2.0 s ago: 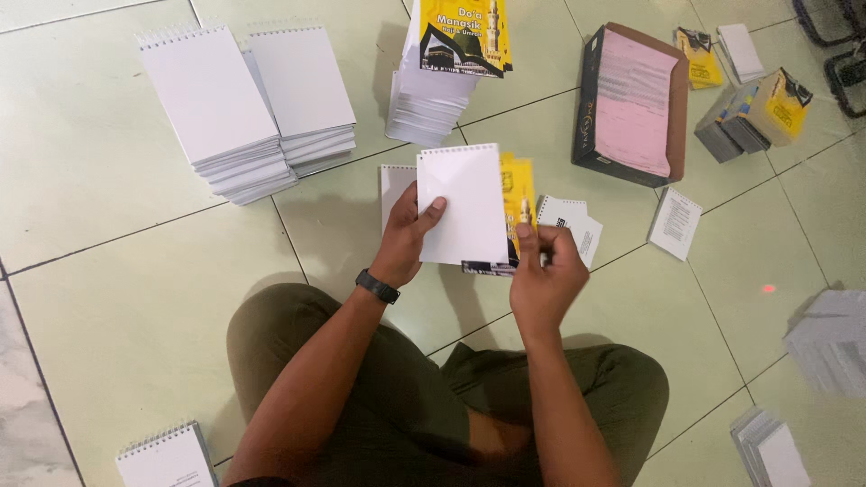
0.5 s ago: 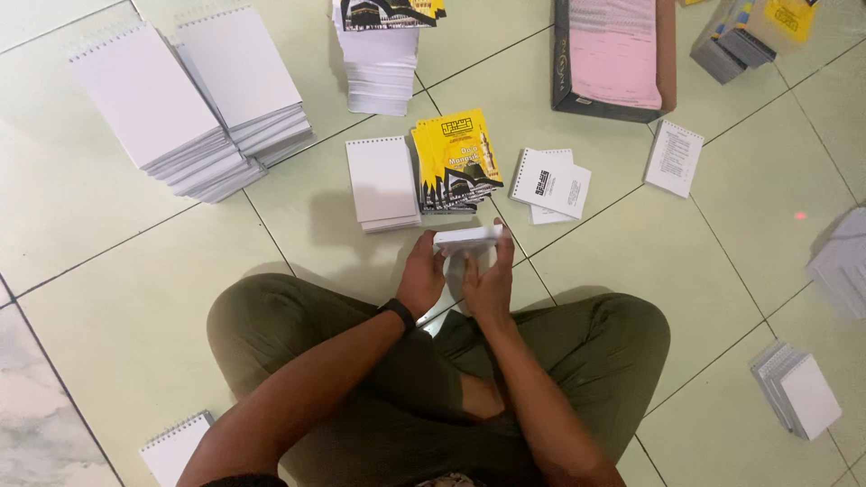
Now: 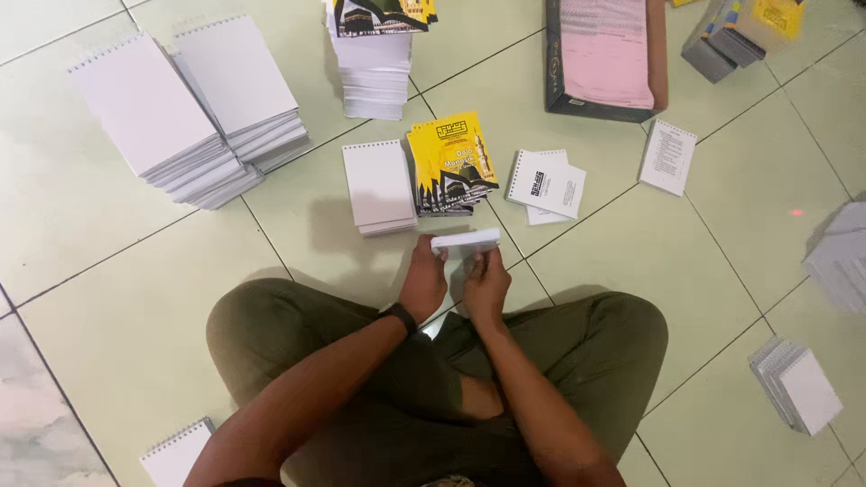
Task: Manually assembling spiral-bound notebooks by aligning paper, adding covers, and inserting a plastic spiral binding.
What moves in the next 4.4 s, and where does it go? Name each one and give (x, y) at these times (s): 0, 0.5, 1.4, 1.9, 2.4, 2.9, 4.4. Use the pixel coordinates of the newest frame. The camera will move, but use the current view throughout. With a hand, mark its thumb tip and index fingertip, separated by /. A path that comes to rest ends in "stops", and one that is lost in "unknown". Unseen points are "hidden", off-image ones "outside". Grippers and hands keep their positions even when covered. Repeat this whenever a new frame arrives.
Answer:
white punched notebook page block: (465, 242) (482, 222) (463, 172) (466, 176) (469, 179) (474, 174) (426, 150)
cardboard box with pink paper lining: (606, 51) (606, 51) (585, 44) (566, 53) (565, 61) stops
white spiral binding coil: hidden hidden hidden hidden hidden outside (526, 236)
left hand: (442, 250)/(443, 242) (463, 240)/(460, 231) (450, 190)/(443, 167) (454, 190)/(450, 167) (456, 187)/(449, 168) (459, 185)/(458, 175) (412, 166)/(403, 139)
right hand: (482, 259)/(486, 239) (497, 233)/(499, 211) (598, 125)/(592, 99) (636, 130)/(607, 111) (531, 3)/(549, 12) outside (522, 231)/(517, 233)

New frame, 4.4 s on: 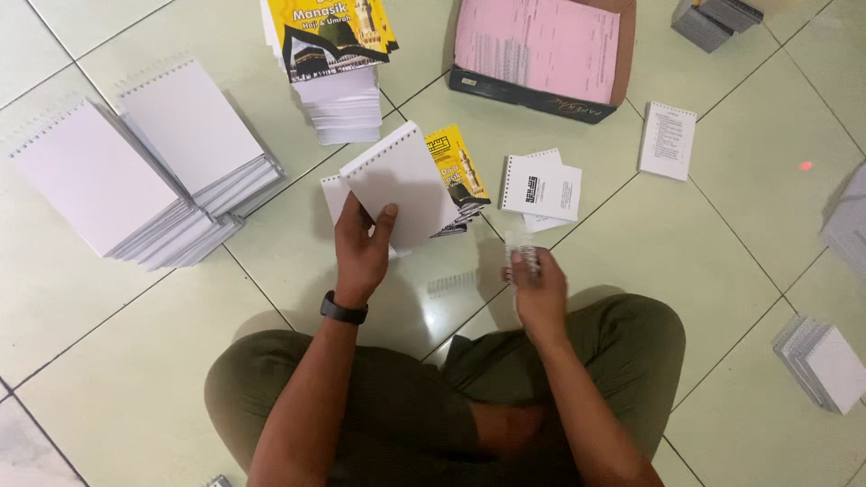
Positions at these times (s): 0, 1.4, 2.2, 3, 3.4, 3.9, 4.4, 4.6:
white punched notebook page block: (401, 187) (411, 193) (414, 197) (462, 260) (461, 282) (463, 290) (466, 300) (463, 303)
white spiral binding coil: (521, 257) (478, 290) (493, 283) (531, 248) (493, 241) (492, 244) (499, 254) (498, 257)
left hand: (388, 206)/(374, 177) (397, 211)/(392, 200) (401, 212)/(398, 206) (447, 257)/(453, 244) (455, 274)/(465, 259) (456, 279)/(460, 275) (450, 290)/(472, 263) (448, 289)/(469, 257)
right hand: (516, 253)/(511, 255) (487, 295)/(490, 286) (503, 282)/(501, 264) (545, 257)/(521, 237) (494, 251)/(490, 233) (491, 255)/(495, 225) (496, 275)/(497, 229) (493, 277)/(498, 230)

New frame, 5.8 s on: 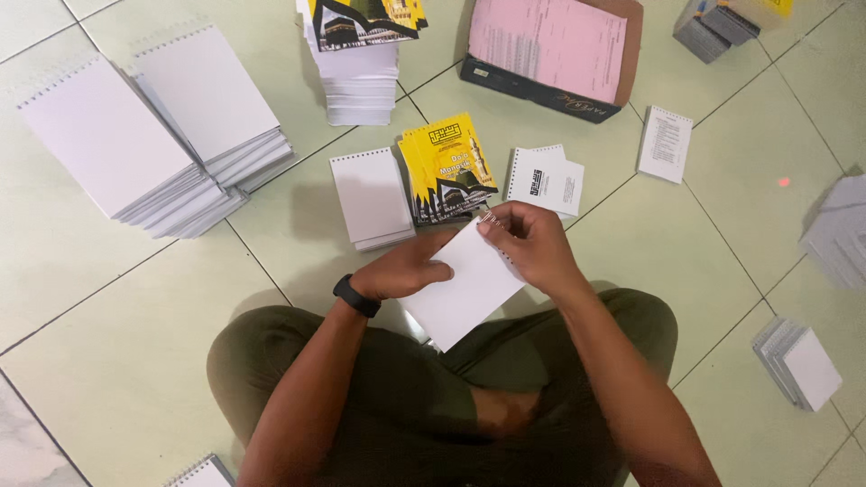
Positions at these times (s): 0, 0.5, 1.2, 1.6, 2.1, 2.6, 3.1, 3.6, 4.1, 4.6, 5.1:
white punched notebook page block: (463, 285) (462, 283) (462, 283) (460, 284) (459, 279) (456, 272) (452, 267) (454, 268) (456, 273) stops
white spiral binding coil: (501, 237) (502, 243) (500, 236) (499, 241) (499, 234) (494, 226) (490, 221) (494, 221) (495, 228) (494, 231) (493, 235)
left hand: (461, 270)/(479, 228) (457, 271)/(470, 232) (459, 269)/(473, 229) (463, 270)/(475, 224) (461, 266)/(467, 220) (452, 261)/(466, 220) (441, 252)/(457, 218) (445, 258)/(461, 224) (443, 263)/(463, 228) stops
right hand: (478, 232)/(480, 224) (473, 236)/(476, 226) (477, 231)/(492, 232) (484, 236)/(499, 244) (481, 244)/(500, 241) (490, 240)/(502, 242) (496, 234)/(505, 238) (494, 243)/(517, 240) (506, 261)/(522, 256) (497, 261)/(513, 250) (489, 244)/(503, 245)

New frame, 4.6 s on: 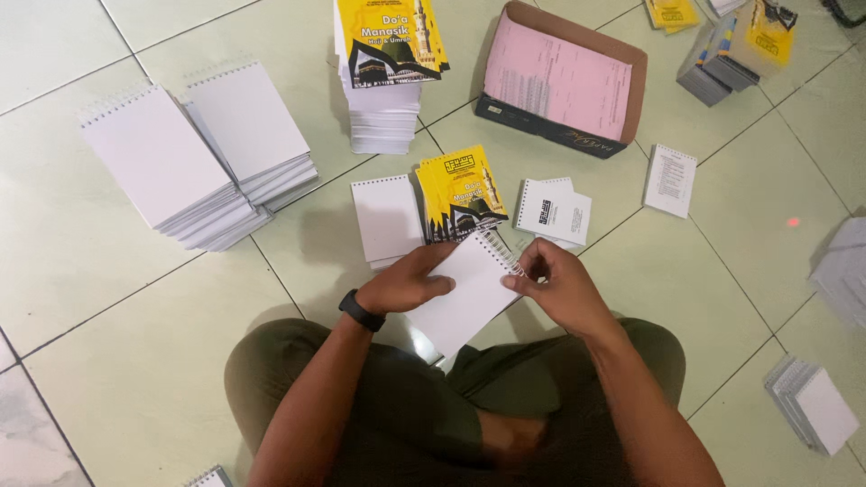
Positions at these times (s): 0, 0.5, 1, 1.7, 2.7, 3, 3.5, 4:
white punched notebook page block: (465, 294) (464, 299) (463, 302) (467, 306) (460, 297) (459, 298) (453, 281) (392, 212)
white spiral binding coil: (503, 254) (503, 258) (503, 266) (510, 267) (502, 258) (499, 253) (491, 240) (385, 149)
left hand: (457, 282)/(475, 250) (459, 287)/(479, 252) (462, 288)/(480, 246) (462, 290)/(483, 254) (458, 286)/(470, 244) (458, 287)/(469, 246) (439, 272)/(453, 238) (335, 198)/(344, 193)
right hand: (506, 283)/(522, 273) (499, 266)/(512, 268) (492, 267)/(502, 257) (496, 271)/(498, 265) (487, 275)/(498, 249) (476, 251)/(490, 254) (481, 253)/(496, 259) (415, 233)/(428, 206)

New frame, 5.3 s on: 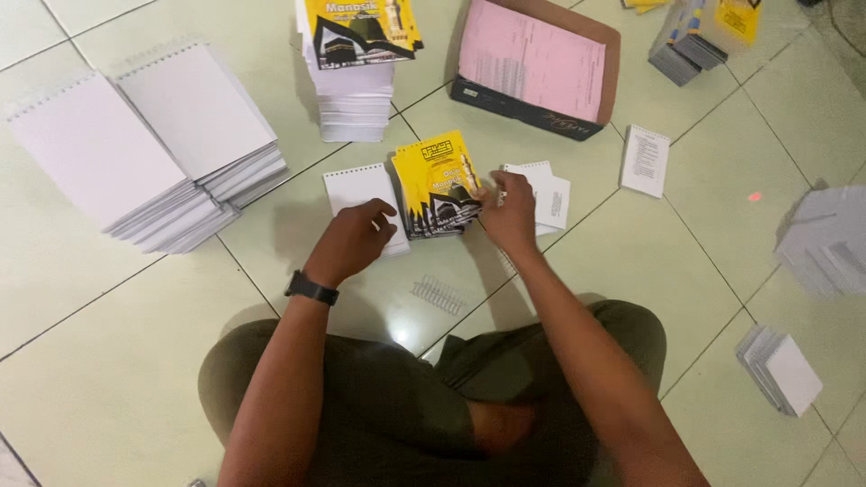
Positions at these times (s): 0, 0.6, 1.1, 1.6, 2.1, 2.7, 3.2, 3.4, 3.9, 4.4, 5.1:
stack of small yellow covers: (437, 185) (432, 186) (428, 188) (430, 194) (431, 192) (437, 189) (438, 191) (439, 191) (427, 201) stops
white page block with black logo: (544, 198) (544, 198) (544, 198) (544, 198) (544, 198) (529, 193) (527, 201) (534, 191) (531, 187) (464, 187) (417, 167)
left hand: (386, 230)/(393, 215) (423, 222)/(410, 190) (441, 246)/(405, 183) (424, 239)/(405, 182) (435, 244)/(404, 182) (444, 243)/(403, 176) (446, 222)/(391, 159) (444, 218)/(405, 166) (428, 202)/(407, 166) (426, 199)/(427, 178) (414, 179)/(396, 159)
right hand: (483, 183)/(495, 172) (441, 207)/(445, 208) (420, 144)/(431, 122) (405, 183)/(415, 153) (424, 143)/(459, 142) (523, 184)/(520, 157) (531, 207)/(538, 179) (543, 201)/(549, 178) (532, 190)/(546, 176) (464, 194)/(472, 174) (446, 210)/(477, 172)

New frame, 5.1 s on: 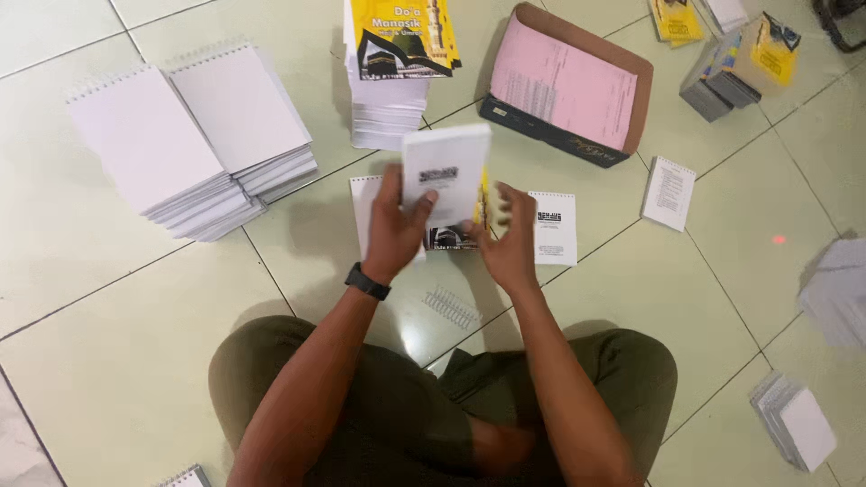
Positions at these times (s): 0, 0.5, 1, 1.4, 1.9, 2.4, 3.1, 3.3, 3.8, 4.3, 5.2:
white page block with black logo: (444, 176) (397, 166) (403, 182) (366, 157) (365, 156) (375, 171) (445, 195) (471, 181) (477, 190) stops
yellow printed cover sheet: (460, 223) (468, 199) (439, 176) (344, 159) (345, 157) (350, 176) (383, 189) hidden hidden hidden hidden
white punched back cover sheet: (368, 216) (368, 216) (368, 216) (368, 216) (384, 237) (453, 281) (453, 203) (472, 190) (477, 198) stops
left hand: (438, 187)/(422, 167) (392, 175)/(378, 159) (414, 183)/(401, 169) (369, 164)/(352, 150) (368, 164)/(348, 145) (378, 172)/(365, 157) (432, 195)/(426, 181) (444, 189)/(429, 165) (448, 207)/(444, 175) (444, 208)/(440, 177) (443, 203)/(436, 178)
right hand: (465, 221)/(499, 186) (484, 225)/(506, 224) (462, 213)/(493, 182) (404, 263)/(414, 240) (388, 274)/(378, 262) (497, 298)/(487, 296) (464, 225)/(488, 188) (482, 205)/(495, 179) (474, 212)/(492, 185) (483, 210)/(495, 183) (478, 209)/(508, 179)

